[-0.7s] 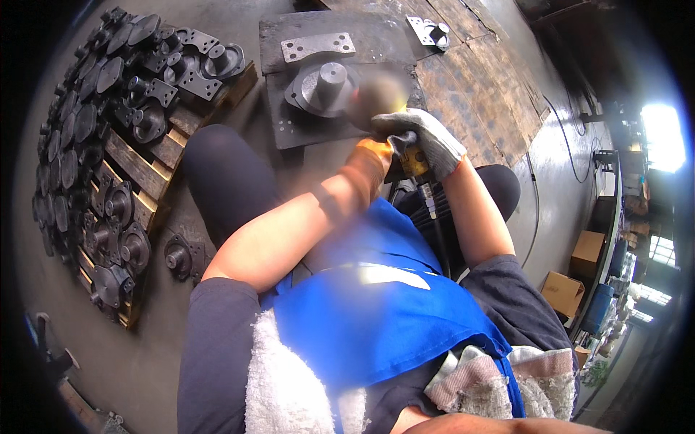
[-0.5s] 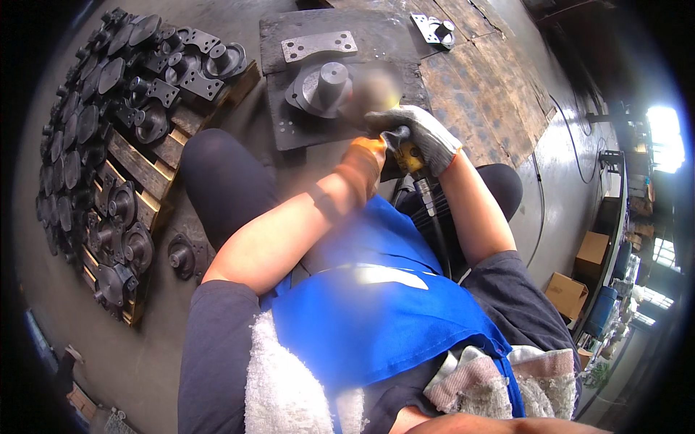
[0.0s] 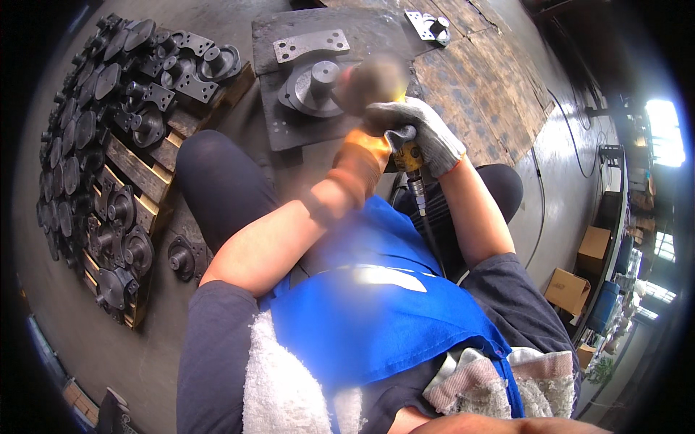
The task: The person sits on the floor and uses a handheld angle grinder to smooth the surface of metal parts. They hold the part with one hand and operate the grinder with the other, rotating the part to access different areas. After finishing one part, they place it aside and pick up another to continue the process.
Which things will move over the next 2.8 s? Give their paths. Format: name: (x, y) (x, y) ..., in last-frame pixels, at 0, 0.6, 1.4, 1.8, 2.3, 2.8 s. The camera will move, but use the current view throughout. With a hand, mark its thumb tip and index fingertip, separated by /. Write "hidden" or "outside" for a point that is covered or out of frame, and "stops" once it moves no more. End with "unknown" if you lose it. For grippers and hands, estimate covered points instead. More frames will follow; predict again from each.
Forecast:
yellow angle grinder: (393, 115) (384, 109) (377, 130) (384, 126) (388, 120) (380, 116)
left hand: (369, 160)/(379, 139) (362, 148)/(368, 139) (360, 163)/(362, 157) (360, 156)/(362, 153) (363, 162)/(366, 149) (364, 153)/(368, 140)
right hand: (384, 122)/(370, 114) (375, 111)/(360, 106) (363, 141)/(353, 127) (369, 127)/(361, 128) (375, 119)/(364, 119) (378, 113)/(360, 112)

